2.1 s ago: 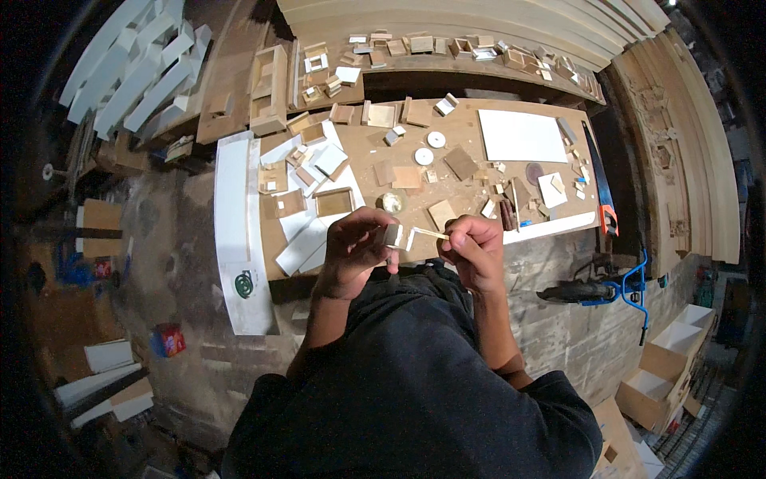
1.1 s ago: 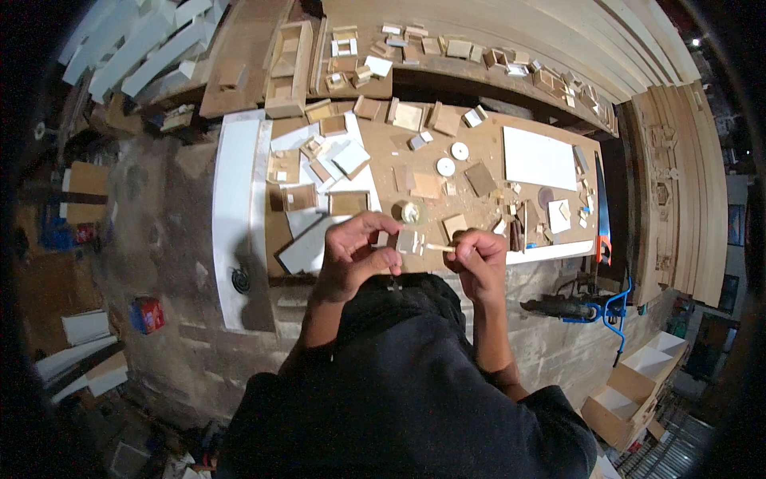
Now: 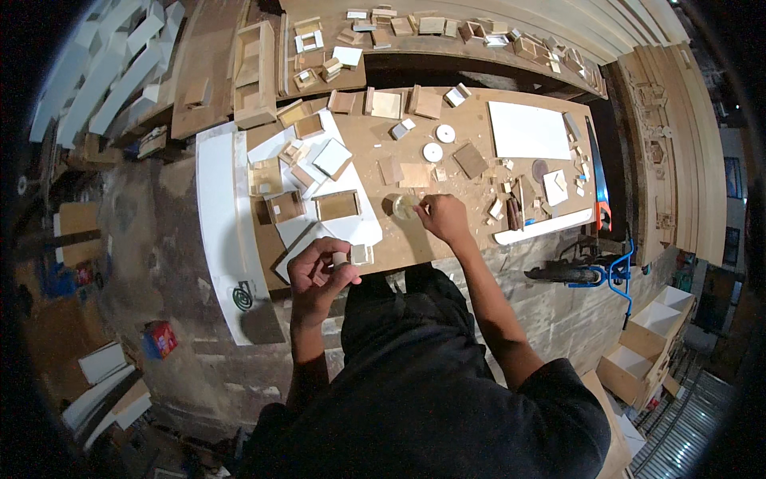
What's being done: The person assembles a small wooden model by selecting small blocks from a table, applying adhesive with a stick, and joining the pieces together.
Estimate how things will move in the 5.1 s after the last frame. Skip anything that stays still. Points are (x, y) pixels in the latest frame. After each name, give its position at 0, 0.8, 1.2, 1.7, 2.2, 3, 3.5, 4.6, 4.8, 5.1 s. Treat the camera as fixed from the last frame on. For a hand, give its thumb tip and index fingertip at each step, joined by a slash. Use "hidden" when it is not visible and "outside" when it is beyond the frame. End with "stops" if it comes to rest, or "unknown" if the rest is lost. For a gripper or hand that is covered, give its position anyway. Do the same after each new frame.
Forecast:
small wooden chair-shaped piece: (357, 255) (474, 285) (515, 286) (517, 272) (533, 241) (566, 218) (582, 216) stops
wooden model with square panel: (449, 212) (449, 212) (449, 212) (449, 212) (449, 213) (560, 235) (578, 229) stops
left hand: (351, 268)/(346, 248) (469, 298)/(475, 282) (521, 290)/(522, 277) (510, 271)/(507, 257) (453, 230)/(439, 203) (565, 258)/(551, 197) (585, 253)/(566, 188) stops
right hand: (416, 210)/(425, 208) (477, 268)/(458, 270) (514, 283)/(505, 281) (521, 273)/(506, 267) (539, 244)/(532, 243) (568, 229)/(570, 221) (582, 229)/(586, 213) stops

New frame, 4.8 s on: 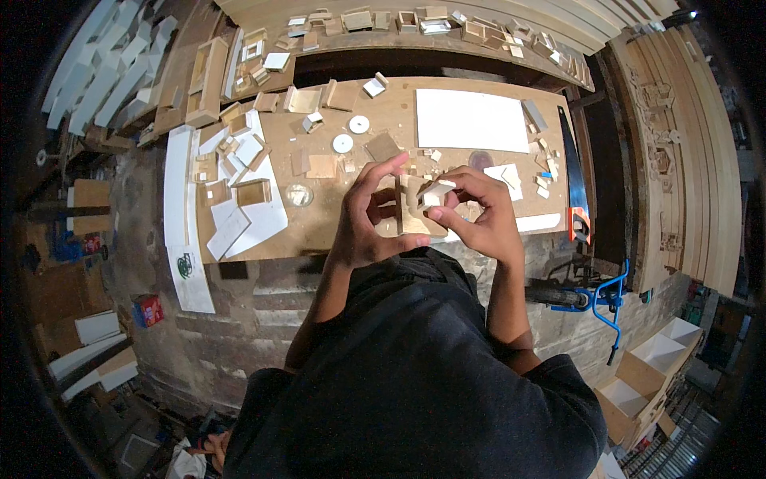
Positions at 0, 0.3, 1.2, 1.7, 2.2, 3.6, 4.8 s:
small wooden chair-shaped piece: (434, 194) (435, 198) (444, 209) (446, 224) (446, 228) (444, 220) hidden
wooden model with square panel: (413, 207) (414, 211) (416, 222) (417, 235) (416, 240) (419, 234) (393, 227)
left hand: (426, 241)/(403, 157) (428, 244)/(404, 162) (436, 254)/(408, 168) (436, 266)/(408, 180) (434, 271)/(407, 184) (435, 257)/(408, 197) (391, 224)/(385, 206)
right hand: (433, 210)/(438, 189) (433, 212)/(438, 193) (441, 217)/(436, 202) (443, 231)/(437, 216) (442, 236)/(439, 217) (442, 226)/(432, 198) (443, 208)/(430, 201)

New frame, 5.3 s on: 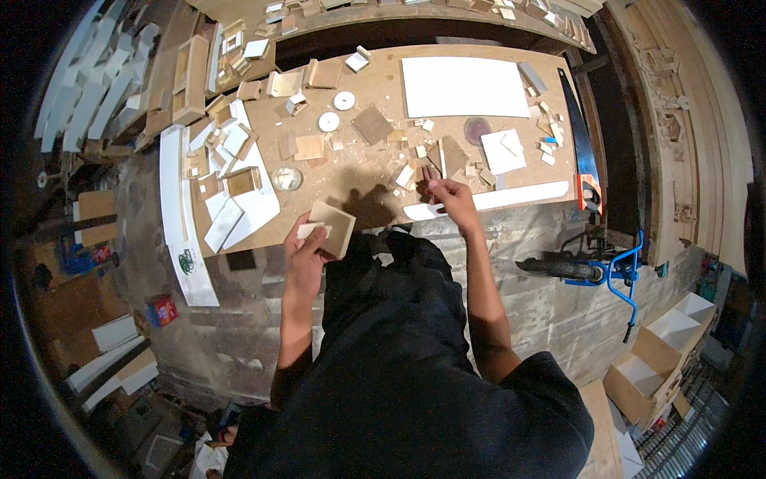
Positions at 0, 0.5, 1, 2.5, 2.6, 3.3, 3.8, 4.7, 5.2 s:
wooden model with square panel: (329, 229) (295, 238) (262, 226) (262, 220) (262, 219) (273, 213) (271, 211) (278, 213) (296, 188)
left hand: (320, 227)/(320, 212) (282, 240)/(283, 223) (252, 227)/(255, 209) (254, 220)/(259, 203) (254, 218)/(259, 202) (263, 211)/(269, 192) (261, 209)/(265, 194) (269, 210)/(271, 194) (286, 186)/(290, 171)
right hand: (431, 185)/(430, 189) (377, 166)/(383, 161) (379, 159)/(382, 159) (432, 133)/(438, 137) (433, 133)/(438, 137) (436, 142)/(438, 138) (425, 139)/(435, 133) (430, 136)/(438, 136) (399, 135)/(396, 132)

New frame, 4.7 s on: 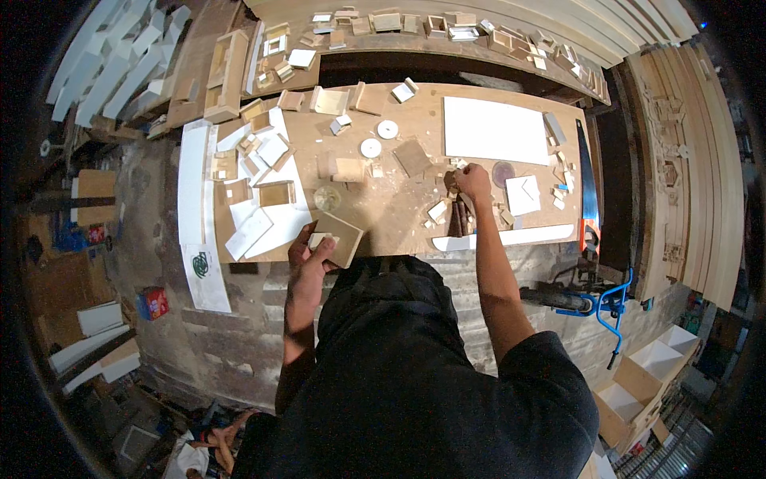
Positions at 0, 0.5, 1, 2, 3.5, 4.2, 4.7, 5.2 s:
wooden model with square panel: (336, 239) (361, 221) (385, 206) (388, 206) (409, 236) (375, 258) (383, 256) (376, 244)
tiny wooden block: hidden (453, 192) (415, 212) (405, 208) hidden hidden hidden hidden
left hand: (331, 237)/(327, 220) (356, 219)/(352, 202) (378, 201)/(377, 184) (391, 211)/(388, 188) (409, 244)/(405, 218) (372, 259)/(367, 238) (378, 257)/(375, 236) (367, 246)/(363, 224)
right hand: (459, 175)/(465, 175) (459, 186)/(456, 182) (428, 217)/(426, 211) (415, 219)/(416, 213) (500, 223)/(501, 223) (451, 217)/(449, 206) (442, 217)/(442, 207) (451, 221)/(457, 221)

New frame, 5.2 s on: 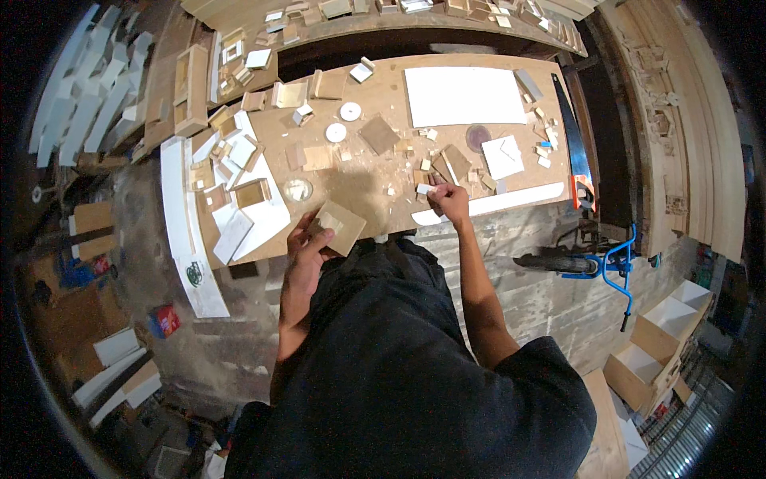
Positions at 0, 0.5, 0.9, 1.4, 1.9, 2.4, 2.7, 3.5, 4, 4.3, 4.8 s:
wooden model with square panel: (339, 228) (320, 210) (309, 205) (310, 193) (285, 203) (280, 212) (272, 212) (302, 204) (310, 192) (310, 194) (315, 206)
left hand: (328, 230)/(326, 208) (311, 213)/(314, 192) (297, 206)/(304, 187) (297, 195)/(308, 172) (274, 206)/(277, 185) (273, 217)/(273, 195) (262, 217)/(263, 195) (292, 210)/(286, 185) (312, 210)/(296, 176) (302, 221)/(297, 160) (285, 213)/(310, 173)
right hand: (429, 193)/(436, 192) (422, 172)/(430, 162) (421, 175)/(435, 167) (392, 187)/(399, 176) (420, 208)/(426, 191) (401, 198)/(409, 184) (412, 201)/(426, 192) (333, 229)/(338, 169) (317, 224)/(327, 170) (323, 229)/(333, 177) (339, 237)/(348, 190)

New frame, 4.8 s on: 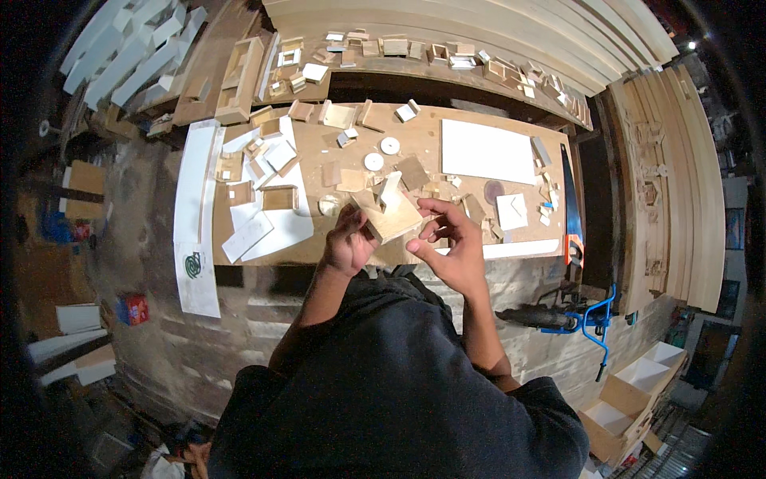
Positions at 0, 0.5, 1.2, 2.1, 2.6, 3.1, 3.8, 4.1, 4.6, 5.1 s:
wooden model with square panel: (390, 211) (398, 224) (385, 219) (378, 214) stops
tiny glued wooden assembly: (454, 181) (454, 181) (454, 181) (454, 181) (462, 182) (515, 207) (530, 225) (525, 221) (523, 221) (493, 234)
left hand: (359, 211)/(379, 184) (378, 234)/(389, 197) (360, 255)/(356, 236) (327, 267)/(325, 254) (338, 284)/(335, 272) (477, 225)/(471, 204) (517, 231)/(514, 224) (514, 228)/(511, 223) (514, 228)/(512, 221) (481, 240)/(483, 234)
right hand: (409, 242)/(422, 205) (412, 260)/(426, 225) (387, 236)/(405, 215) (457, 195)/(465, 189) (461, 187)/(465, 184) (522, 211)/(498, 211) (522, 231)/(520, 224) (520, 228)/(518, 225) (518, 221)/(515, 217) (487, 235)/(485, 235)

